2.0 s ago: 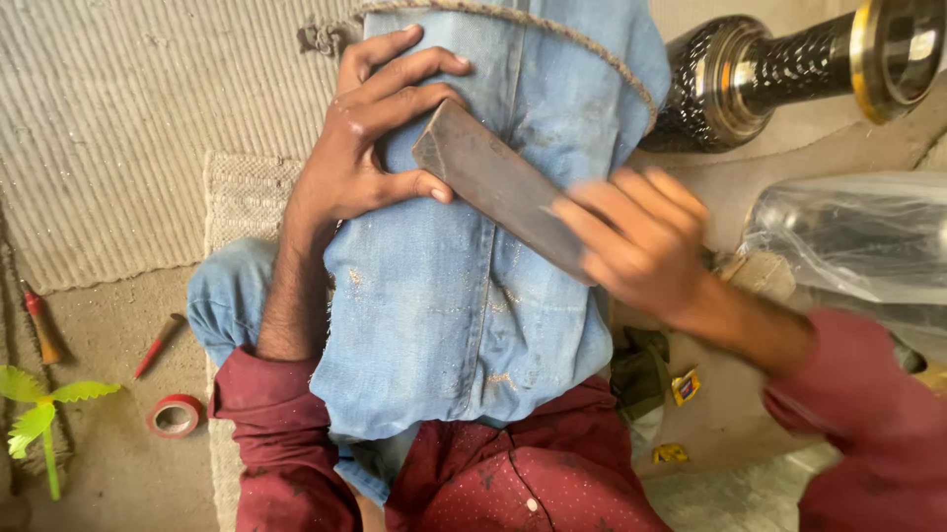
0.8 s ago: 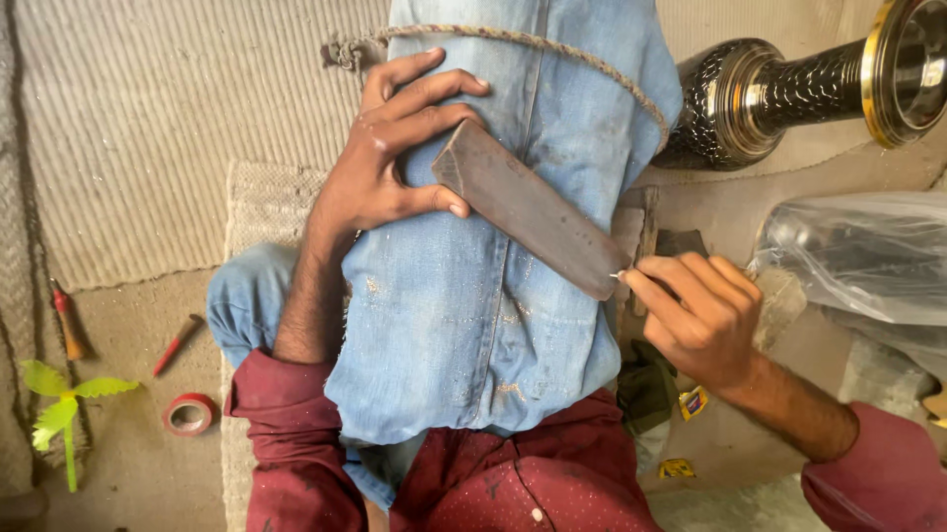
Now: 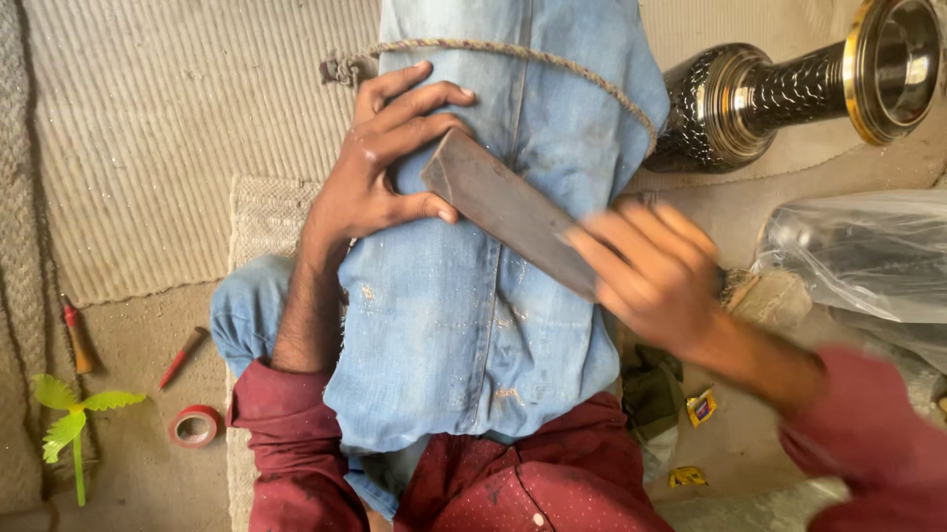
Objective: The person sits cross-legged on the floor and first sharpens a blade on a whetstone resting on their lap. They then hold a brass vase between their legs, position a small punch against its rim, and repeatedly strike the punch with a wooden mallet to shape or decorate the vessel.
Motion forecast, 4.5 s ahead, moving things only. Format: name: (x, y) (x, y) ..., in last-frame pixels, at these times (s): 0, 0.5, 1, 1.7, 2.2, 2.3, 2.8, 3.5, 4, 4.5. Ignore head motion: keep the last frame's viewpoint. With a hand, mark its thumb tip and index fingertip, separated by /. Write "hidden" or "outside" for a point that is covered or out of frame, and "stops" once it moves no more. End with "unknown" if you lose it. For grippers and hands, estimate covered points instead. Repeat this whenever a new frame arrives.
small red-taped metal punch: (592, 241) (626, 267) (631, 271) (534, 172) (573, 215) (630, 266) (623, 263) (549, 189) (597, 229) (635, 261)
right hand: (601, 264)/(573, 226) (625, 277)/(596, 248) (621, 270)/(586, 240) (560, 207)/(535, 179) (590, 237)/(556, 202) (623, 271)/(586, 236) (616, 274)/(586, 242) (571, 224)/(546, 195) (606, 253)/(575, 214) (630, 269)/(600, 238)

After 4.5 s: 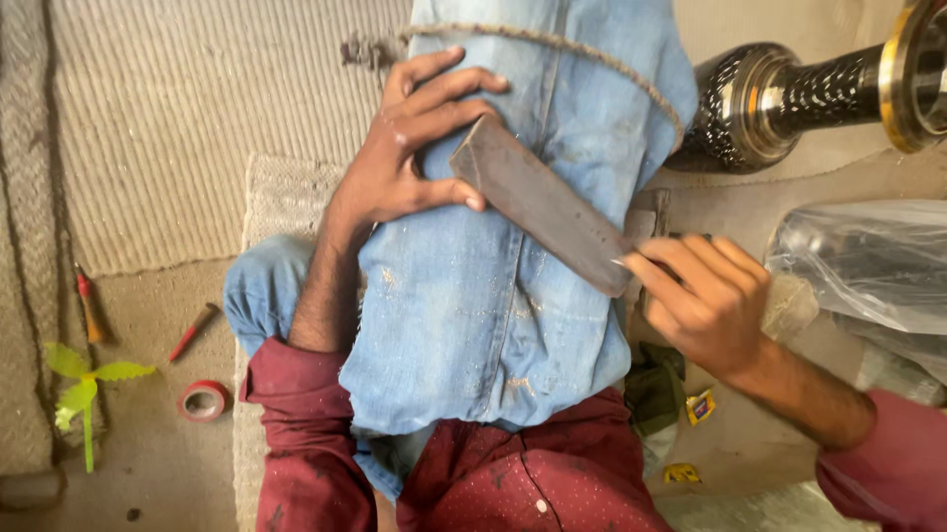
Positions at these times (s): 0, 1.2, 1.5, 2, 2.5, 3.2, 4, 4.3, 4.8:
small red-taped metal punch: (651, 265) (653, 272) (602, 375) (599, 442) (603, 446) (601, 447) (592, 438) (586, 435) (586, 414)
left hand: (486, 216)/(489, 116) (471, 209)/(474, 103) (503, 353)/(492, 308) (599, 433)/(601, 418) (602, 440)/(606, 427) (599, 435)/(601, 423) (593, 421)/(594, 410) (591, 423)/(590, 413) (521, 358)/(546, 367)
right hand: (646, 273)/(617, 240) (651, 282)/(630, 266) (615, 385)/(608, 362) (604, 440)/(594, 412) (605, 452)/(600, 420) (607, 442)/(594, 420) (599, 403)/(579, 397) (589, 403)/(568, 392) (594, 403)/(568, 389)

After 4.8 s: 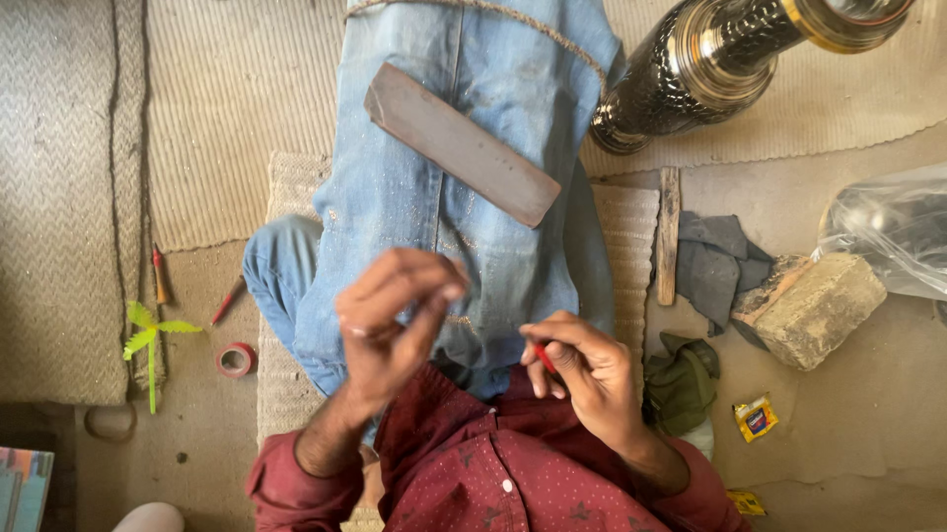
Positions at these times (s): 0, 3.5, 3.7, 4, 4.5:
denim-covered work support tied with rope: (459, 166) (471, 168) (471, 168) (468, 175) (459, 138)
left hand: (452, 279)/(467, 282) (384, 74)/(372, 52) (383, 73)/(373, 52) (380, 71)/(369, 51) (366, 19)/(363, 6)

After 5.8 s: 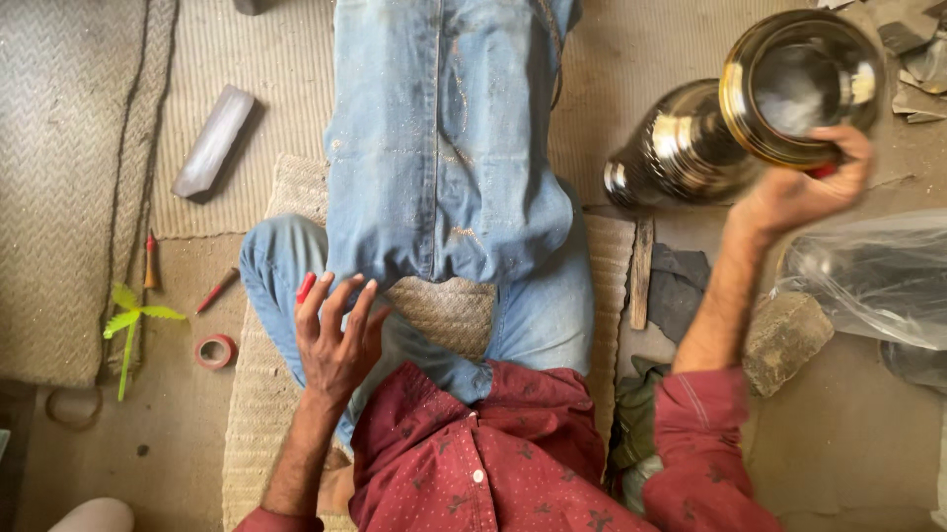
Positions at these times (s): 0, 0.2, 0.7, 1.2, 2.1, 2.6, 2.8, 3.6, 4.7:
denim-covered work support tied with rope: (447, 111) (447, 111) (447, 111) (447, 111) (447, 111) (447, 111) (454, 75) (459, 69) (464, 81)
black and gold brass vase: (732, 126) (802, 197) (550, 284) (459, 274) (434, 286) (451, 271) (447, 270) (441, 264) (438, 247)
left hand: (386, 303)/(373, 281) (413, 299)/(390, 272) (420, 285)/(459, 312) (379, 246)/(426, 257) (383, 277)/(413, 295) (444, 256)/(412, 226) (436, 248)/(447, 218) (435, 256)/(439, 216) (466, 187)/(452, 145)
right hand: (814, 116)/(838, 120) (888, 187)/(909, 187) (683, 305)/(716, 289) (521, 259)/(555, 235) (482, 231)/(493, 208) (544, 155)/(525, 139) (529, 134)/(487, 132) (522, 161)/(484, 146) (599, 228)/(597, 198)

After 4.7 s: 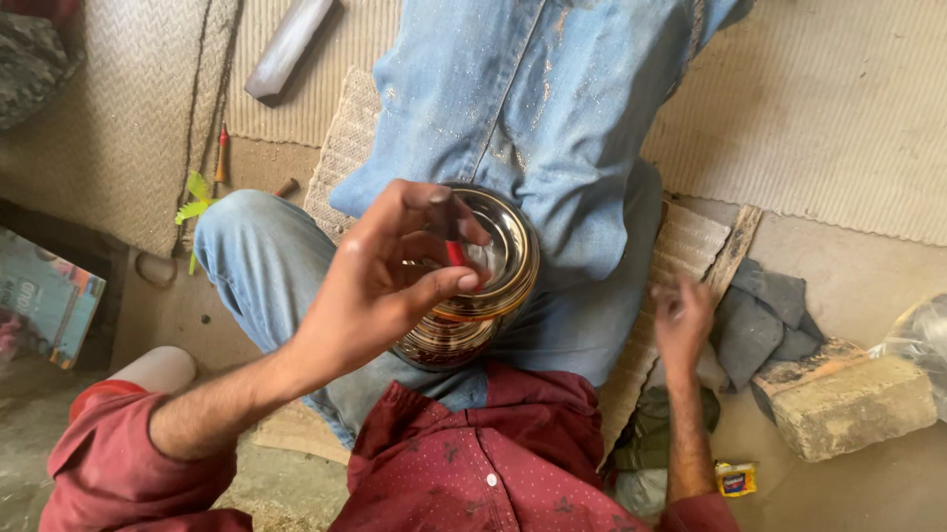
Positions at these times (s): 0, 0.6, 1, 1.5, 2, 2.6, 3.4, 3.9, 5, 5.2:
small red-taped metal punch: (454, 250) (526, 220) (537, 218) (540, 216) (547, 219) (537, 214) (545, 232) (576, 255) (589, 314) (594, 263)
dark wooden mallet stick: hidden (696, 257) (798, 197) (771, 181) (774, 159) (637, 185) (697, 148) (675, 265) (733, 353) (687, 330)
left hand: (466, 278)/(464, 216) (536, 253)/(540, 195) (548, 247)/(551, 177) (546, 248)/(557, 171) (548, 248)/(570, 176) (539, 244)/(551, 162) (538, 263)/(562, 196) (556, 283)/(609, 223) (552, 332)/(642, 312) (572, 300)/(639, 256)
right hand: (660, 284)/(669, 251) (690, 288)/(702, 253) (703, 286)/(735, 232) (689, 275)/(724, 212) (711, 248)/(747, 190) (687, 249)/(673, 149) (716, 249)/(718, 143) (685, 322)/(712, 262) (634, 360)/(686, 340) (628, 355)/(682, 327)

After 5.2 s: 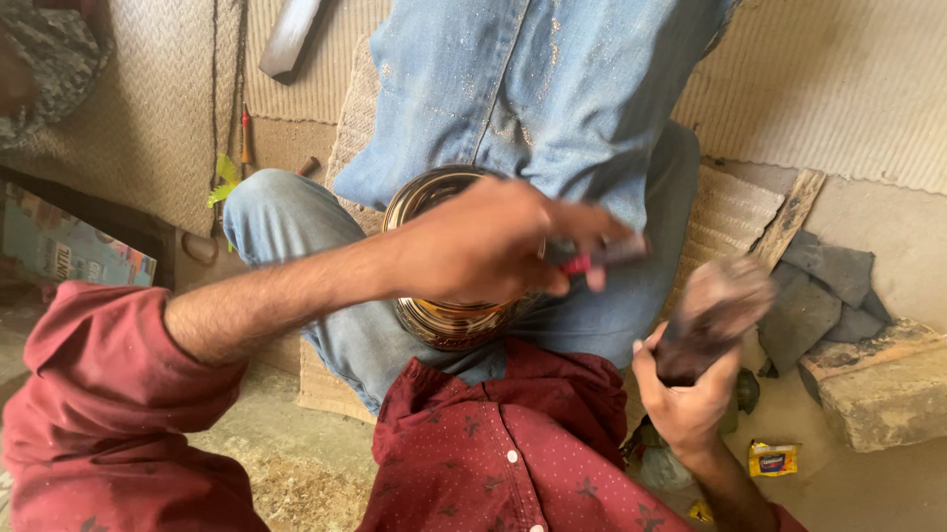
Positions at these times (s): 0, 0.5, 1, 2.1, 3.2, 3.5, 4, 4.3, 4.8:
small red-taped metal punch: (584, 262) (555, 241) (537, 226) (522, 247) (563, 310) (567, 318) (582, 288) (548, 235) (544, 244)
dark wooden mallet stick: (710, 322) (775, 244) (666, 205) (800, 183) (688, 360) (708, 349) (703, 362) (708, 283) (786, 259)
left hand: (561, 301)/(634, 256) (541, 277)/(608, 200) (530, 260)/(564, 175) (512, 268)/(541, 210) (531, 326)/(621, 313) (529, 334)/(623, 325) (564, 313)/(635, 300) (536, 274)/(586, 202) (532, 276)/(596, 211)
right hand: (643, 346)/(704, 318) (692, 288)/(769, 234) (691, 274)/(709, 175) (717, 282)/(773, 199) (634, 355)/(682, 345) (638, 357)/(680, 342) (644, 349)/(690, 347) (628, 313)/(679, 290) (678, 304)/(738, 277)

